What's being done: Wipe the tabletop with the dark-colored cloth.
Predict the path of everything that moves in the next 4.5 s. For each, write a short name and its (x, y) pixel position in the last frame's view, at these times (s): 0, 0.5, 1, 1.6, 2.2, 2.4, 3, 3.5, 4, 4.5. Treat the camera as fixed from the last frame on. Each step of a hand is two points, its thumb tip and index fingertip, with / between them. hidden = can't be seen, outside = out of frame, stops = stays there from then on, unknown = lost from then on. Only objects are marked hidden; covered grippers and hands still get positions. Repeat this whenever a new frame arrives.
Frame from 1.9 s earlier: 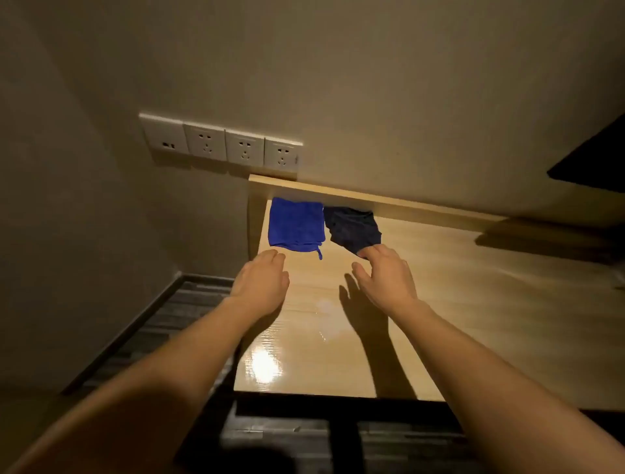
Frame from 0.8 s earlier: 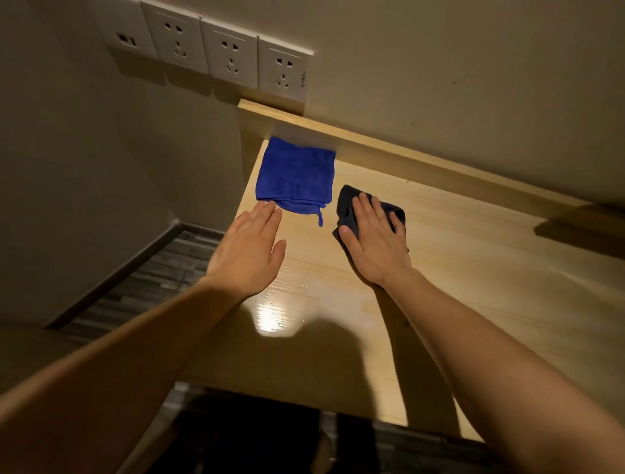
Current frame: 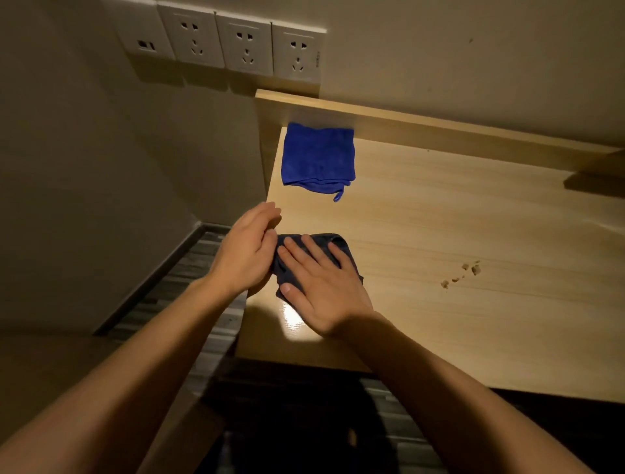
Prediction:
dark navy cloth: (314, 259) (303, 342) (417, 206) (400, 162) (382, 229) (380, 270) (368, 367) (468, 215) (431, 158) (432, 190)
left hand: (268, 230)/(276, 211) (318, 232)/(300, 195) (323, 230)/(297, 195) (323, 230)/(298, 193) (324, 229)/(299, 194) (324, 230)/(298, 195) (362, 254)/(347, 216) (377, 248)/(353, 212) stops
right hand: (285, 281)/(285, 245) (284, 365)/(277, 349) (439, 171)/(418, 183) (385, 164)/(379, 146) (365, 243)/(362, 214) (362, 286)/(356, 254) (361, 378)/(347, 360) (479, 194)/(460, 197) (424, 169)/(409, 152) (428, 205)/(409, 183)

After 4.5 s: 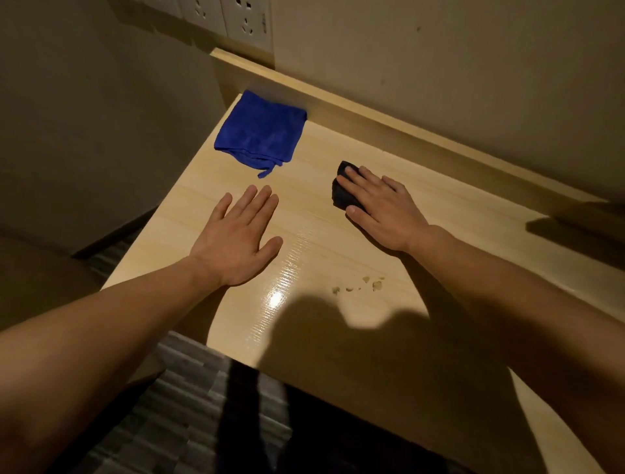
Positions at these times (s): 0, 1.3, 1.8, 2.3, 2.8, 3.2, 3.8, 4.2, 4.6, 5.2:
dark navy cloth: (355, 190) (285, 373) (417, 213) (412, 179) (389, 251) (364, 331) (350, 421) (471, 261) (460, 195) (444, 267)
left hand: (279, 232)/(272, 192) (322, 252)/(317, 212) (326, 255)/(316, 213) (327, 255)/(316, 212) (329, 254)/(318, 212) (330, 256)/(318, 213) (388, 272)/(375, 229) (393, 277)/(377, 231) stops
right hand: (349, 204)/(341, 178) (294, 370)/(285, 357) (422, 203)/(413, 192) (407, 192)/(398, 169) (387, 272)/(378, 240) (362, 358)/(351, 320) (359, 424)/(345, 407) (476, 258)/(463, 243) (458, 204)/(450, 182) (438, 289)/(427, 258)

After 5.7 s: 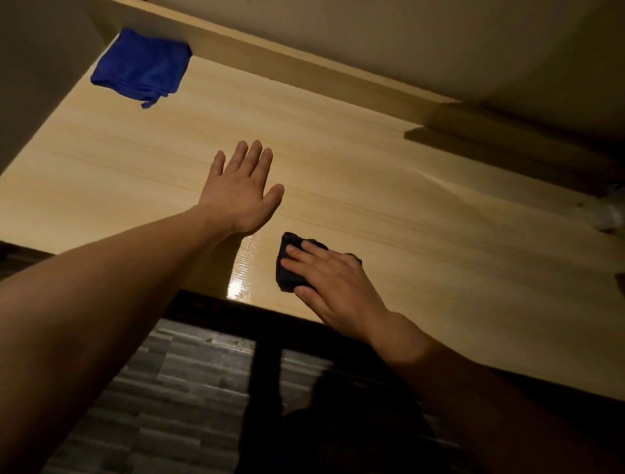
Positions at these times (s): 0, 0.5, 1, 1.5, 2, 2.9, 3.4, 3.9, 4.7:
dark navy cloth: (301, 262) (302, 312) (383, 146) (373, 122) (366, 192) (339, 320) (420, 150) (406, 138) (387, 272)
left hand: (280, 181)/(265, 146) (323, 197)/(303, 161) (327, 199)/(305, 160) (325, 197)/(305, 159) (325, 196)/(305, 158) (330, 196)/(304, 160) (338, 198)/(303, 160) stops
right hand: (297, 285)/(285, 257) (311, 313)/(298, 309) (387, 142)/(377, 136) (367, 134)/(357, 115) (364, 214)/(355, 184) (345, 333)/(329, 314) (426, 150)/(418, 140) (402, 152)/(393, 129) (384, 298)/(369, 266)

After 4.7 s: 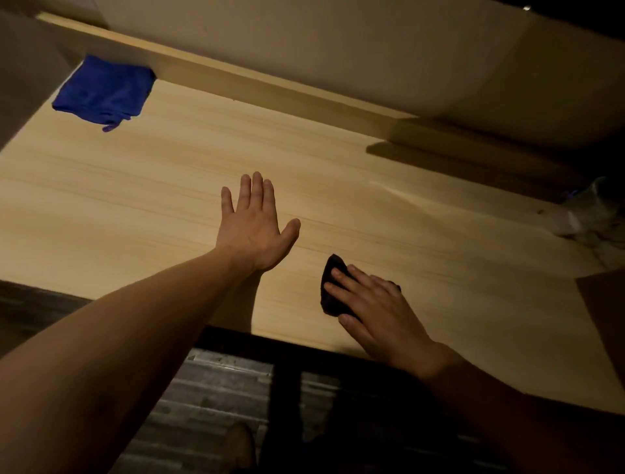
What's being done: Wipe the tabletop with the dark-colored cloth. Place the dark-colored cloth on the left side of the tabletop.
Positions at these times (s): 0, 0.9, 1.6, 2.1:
dark navy cloth: (345, 286) (212, 219) (194, 109) (179, 94)
bright blue cloth: (104, 91) (104, 91) (104, 91) (116, 83)
left hand: (296, 216)/(264, 179) (210, 210)/(230, 206) (163, 83)/(174, 81) (102, 70)/(93, 70)
right hand: (341, 312)/(328, 280) (201, 247)/(198, 204) (211, 102)/(212, 97) (218, 135)/(235, 124)

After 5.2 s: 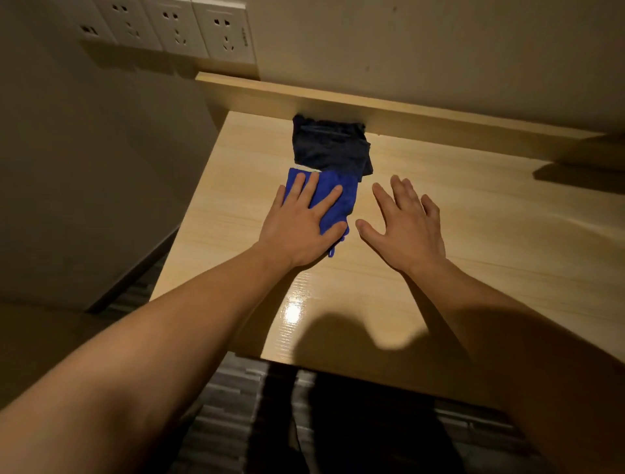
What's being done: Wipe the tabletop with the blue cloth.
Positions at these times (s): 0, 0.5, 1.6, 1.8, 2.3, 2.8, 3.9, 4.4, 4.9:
bright blue cloth: (319, 205) (305, 266) (372, 222) (365, 226) (373, 250) (369, 328) (438, 174) (435, 191) (437, 279)
left hand: (343, 219)/(336, 183) (327, 286)/(324, 243) (366, 220)/(354, 188) (312, 232)/(300, 199) (311, 231)/(299, 197) (310, 232)/(298, 199) (361, 260)/(339, 221) stops
right hand: (361, 217)/(380, 183) (361, 218)/(379, 184) (423, 191)/(420, 177) (361, 208)/(364, 183) (333, 270)/(343, 226) (335, 349)/(340, 304) (411, 177)/(405, 153) (401, 204)/(399, 168) (407, 295)/(405, 252)

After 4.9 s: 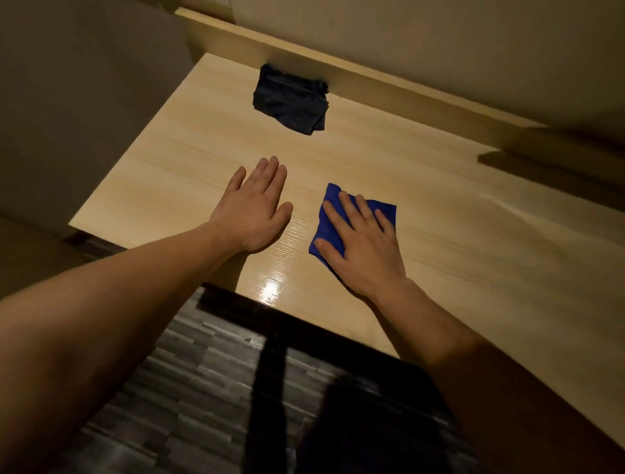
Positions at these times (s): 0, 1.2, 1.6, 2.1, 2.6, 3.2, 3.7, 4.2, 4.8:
bright blue cloth: (353, 229) (420, 144) (419, 152) (409, 221) (395, 295) (438, 278) (472, 164) (472, 192) (459, 280)
left hand: (290, 199)/(280, 164) (341, 202)/(321, 167) (340, 202)/(320, 167) (341, 203)/(320, 168) (350, 203)/(330, 168) (404, 220)/(389, 180) stops
right hand: (320, 237)/(331, 201) (395, 142)/(395, 123) (386, 155)/(390, 133) (381, 222)/(383, 194) (366, 300)/(366, 264) (443, 266)/(431, 242) (453, 158)/(449, 141) (443, 193)/(446, 166) (429, 287)/(429, 250)

